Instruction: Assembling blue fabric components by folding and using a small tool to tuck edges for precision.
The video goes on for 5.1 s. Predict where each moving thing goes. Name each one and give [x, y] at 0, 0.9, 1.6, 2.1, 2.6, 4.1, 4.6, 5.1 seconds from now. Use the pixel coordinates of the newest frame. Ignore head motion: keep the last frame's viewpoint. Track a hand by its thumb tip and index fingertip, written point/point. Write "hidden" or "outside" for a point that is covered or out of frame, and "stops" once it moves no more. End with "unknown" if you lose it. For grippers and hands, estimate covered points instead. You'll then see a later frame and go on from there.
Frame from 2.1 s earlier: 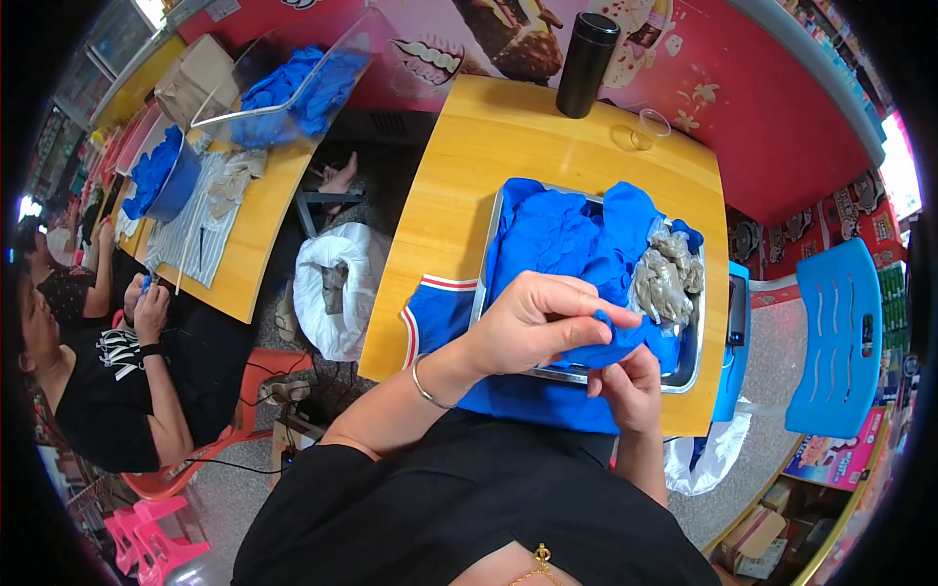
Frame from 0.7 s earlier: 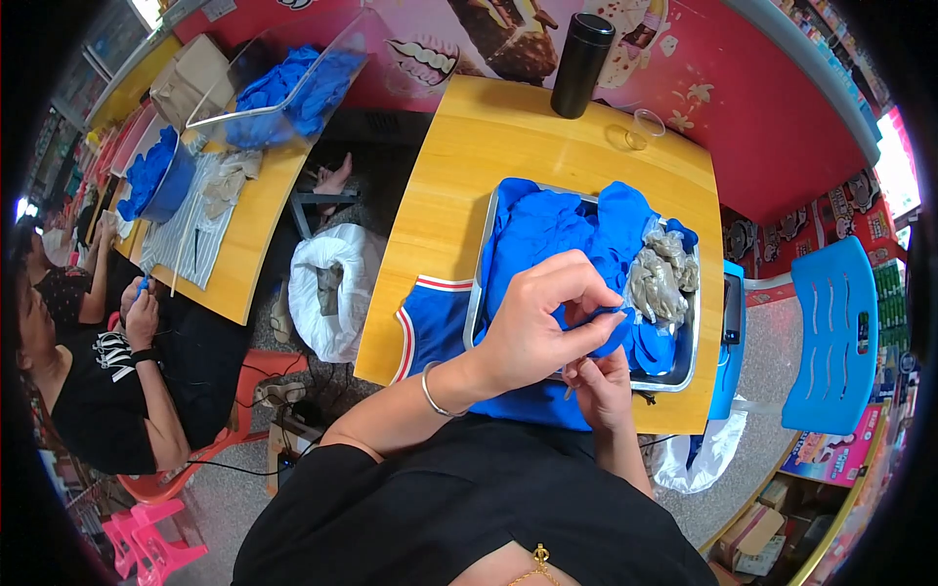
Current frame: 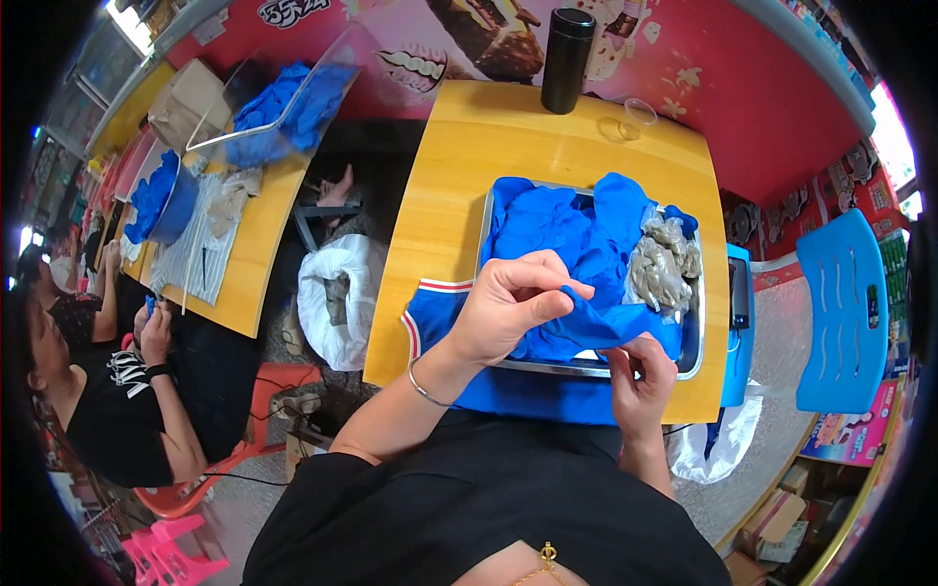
blue fabric pouch: [608, 325] [609, 320] [580, 307] [536, 296] [557, 316] [510, 304] [537, 275] [566, 258]
thin wooden stick: [604, 357] [592, 385] [564, 380] [654, 332] [629, 321] [605, 314] [622, 352] [622, 352]
left hand: [573, 305]/[588, 289] [598, 313]/[602, 290] [578, 297]/[574, 279] [520, 257]/[523, 261] [539, 271]/[532, 284] [469, 264]/[468, 258] [497, 298]/[489, 287] [548, 320]/[550, 295]
right hand: [612, 347]/[617, 346] [601, 356]/[573, 345] [585, 349]/[562, 350] [637, 342]/[624, 331] [602, 326]/[603, 321] [623, 325]/[619, 319] [673, 282]/[682, 270] [700, 281]/[699, 284]

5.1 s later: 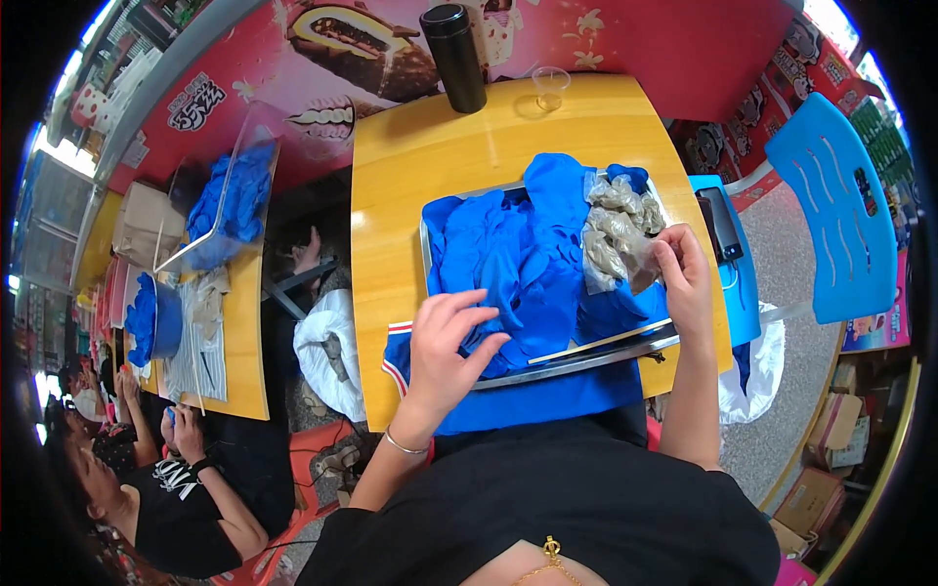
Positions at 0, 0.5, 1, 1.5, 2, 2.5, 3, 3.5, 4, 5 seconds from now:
small clear bag of brown filling: [646, 267] [576, 343] [581, 313] [586, 316] [573, 328] [610, 317] [727, 385] [614, 301] [613, 348] [600, 336]
left hand: [507, 336]/[499, 313] [562, 360]/[565, 333] [569, 344]/[554, 336] [554, 337]/[551, 331] [513, 299]/[527, 308] [545, 323]/[553, 335] [525, 319]/[568, 299] [521, 306]/[587, 286] [582, 332]/[600, 316] [555, 311]/[592, 300]
right hand: [660, 241]/[660, 245] [590, 323]/[594, 314] [579, 325]/[573, 294] [590, 309]/[589, 289] [571, 328]/[578, 307] [633, 282]/[630, 268] [700, 337]/[694, 323] [605, 305]/[611, 299] [615, 307]/[622, 296] [607, 306]/[615, 292]

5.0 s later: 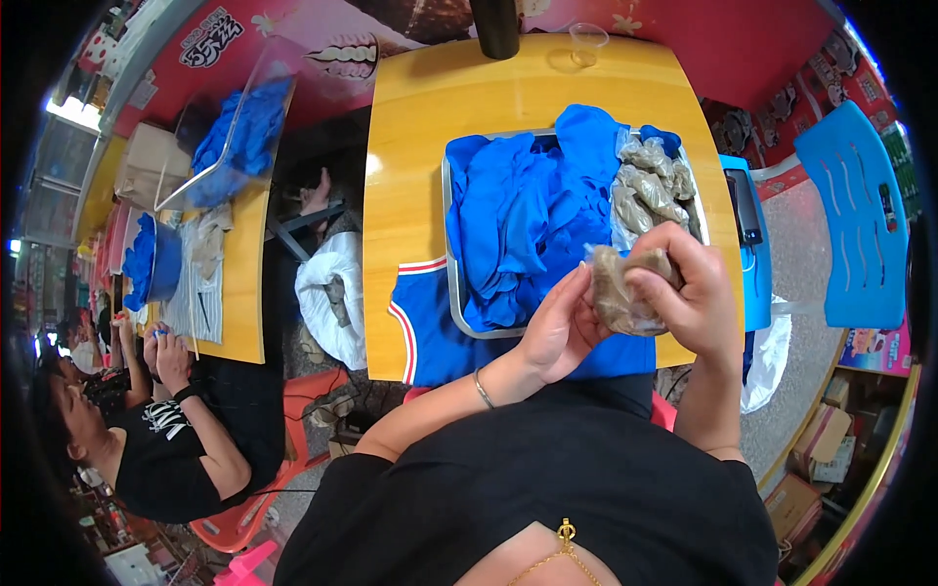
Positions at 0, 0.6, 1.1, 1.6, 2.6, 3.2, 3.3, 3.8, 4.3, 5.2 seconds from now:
blue fabric pouch: [520, 220] [520, 220] [520, 220] [520, 220] [520, 220] [520, 220] [520, 220] [533, 215] [520, 265] [535, 268]
small clear bag of brown filling: [627, 290] [623, 289] [622, 299] [635, 320] [622, 327] [613, 327] [616, 318] [629, 281] [585, 304] [595, 290]
left hand: [580, 260]/[618, 255] [590, 267]/[617, 261] [585, 266]/[608, 268] [593, 273]/[624, 285] [646, 299]/[654, 299] [560, 240]/[537, 230] [541, 221]/[513, 216] [528, 235]/[515, 241] [523, 294]/[510, 301] [554, 304]/[540, 301]
right hand: [641, 257]/[650, 243] [646, 249]/[651, 236] [649, 272]/[655, 261] [646, 292]/[655, 278] [637, 342]/[636, 258] [606, 332]/[596, 330] [610, 319]/[600, 320] [615, 284]/[608, 273] [563, 310]/[560, 298] [569, 294]/[569, 281]

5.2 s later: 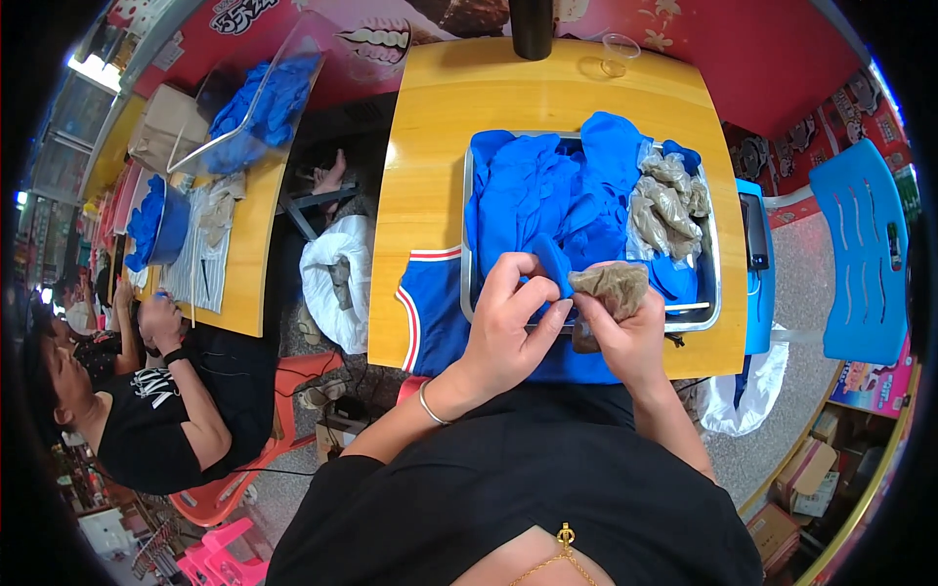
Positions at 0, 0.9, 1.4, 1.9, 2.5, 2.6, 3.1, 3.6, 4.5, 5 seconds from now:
blue fabric pouch: [553, 265] [549, 296] [552, 279] [538, 275] [514, 299] [511, 302] [510, 317] [508, 323] [508, 321] [504, 331]
small clear bag of brown filling: [608, 293] [605, 321] [593, 318] [581, 311] [562, 346] [556, 346] [557, 352] [557, 344] [552, 337] [553, 350]
left hand: [568, 303]/[554, 298] [568, 329]/[561, 320] [561, 319]/[548, 313] [553, 311]/[546, 306] [532, 330]/[521, 327] [528, 333]/[518, 331] [524, 343]/[516, 334] [527, 345]/[521, 339] [538, 348]/[528, 345] [523, 340]/[513, 297]
right hand: [582, 295]/[584, 282] [576, 323]/[588, 314] [575, 315]/[589, 301] [572, 313]/[569, 296] [551, 343]/[550, 325] [548, 348]/[547, 329] [553, 352]/[551, 339] [548, 341]/[554, 324] [549, 330]/[559, 314] [537, 335]/[551, 326]

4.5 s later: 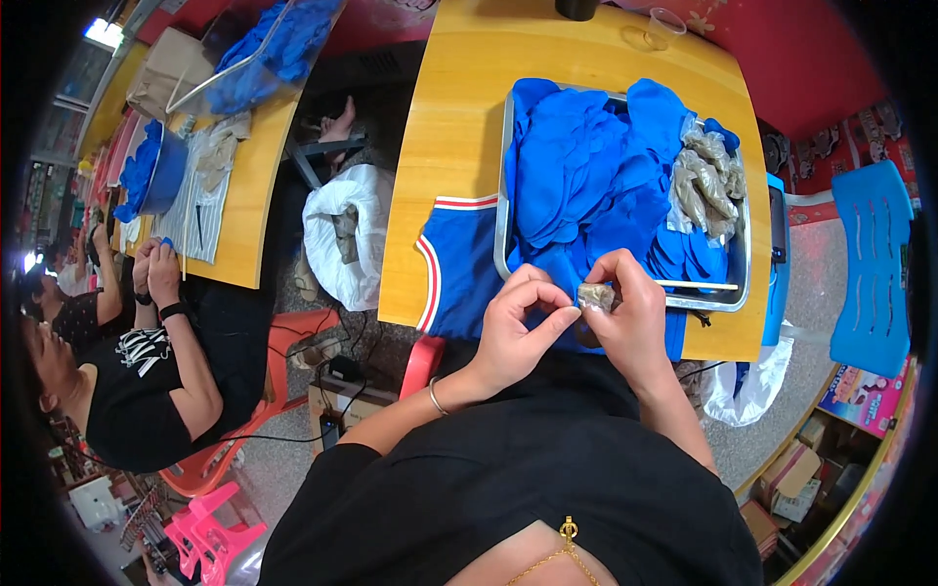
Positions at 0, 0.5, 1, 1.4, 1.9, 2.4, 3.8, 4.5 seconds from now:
small clear bag of brown filling: [594, 302] [597, 315] [594, 319] [591, 306] [580, 302] [585, 306] hidden [619, 286]
left hand: [578, 312]/[567, 308] [570, 302]/[560, 253] [567, 298]/[554, 261] [575, 312]/[560, 264] [572, 305]/[559, 264] [572, 310]/[574, 266] [588, 284]/[586, 253] [592, 295]/[590, 259]
right hand: [590, 294]/[604, 277] [580, 298]/[596, 288] [599, 298]/[586, 281] [599, 301]/[596, 282] [593, 298]/[586, 281] [594, 307]/[593, 295] [605, 296]/[598, 276] [607, 286]/[608, 264]

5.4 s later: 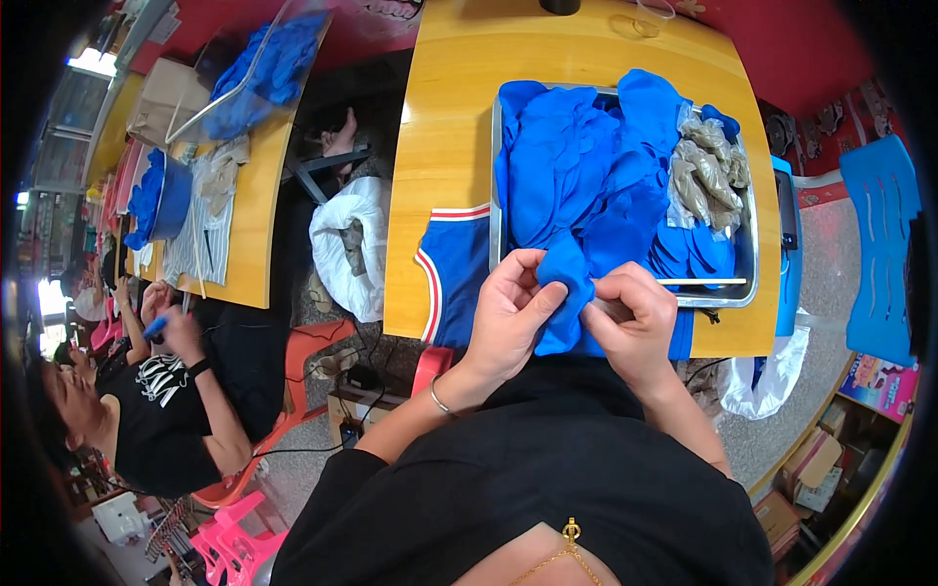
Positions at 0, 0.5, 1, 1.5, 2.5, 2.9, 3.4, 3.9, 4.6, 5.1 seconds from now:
blue fabric pouch: [564, 293] [573, 307] [584, 310] [547, 309] [545, 344] [553, 327] [559, 342] [556, 333] hidden hidden
small clear bag of brown filling: [611, 294] [608, 295] [620, 299] [589, 313] [592, 319] [583, 319] [585, 335] [574, 349] [568, 339] [568, 340]
left hand: [566, 282]/[560, 254] [599, 312]/[582, 254] [588, 293]/[586, 249] [554, 281]/[574, 267] [547, 330]/[544, 308] [560, 339]/[564, 330] [549, 340]/[556, 331] [547, 340]/[551, 333] [546, 334]/[552, 325] [547, 326]/[552, 319]
right hand: [591, 300]/[598, 289] [588, 288]/[610, 285] [598, 293]/[624, 288] [593, 308]/[589, 259] [596, 320]/[604, 308] [589, 323]/[600, 307] [590, 335]/[588, 322] [590, 347]/[584, 337] [587, 339]/[582, 323] [578, 343]/[576, 331]

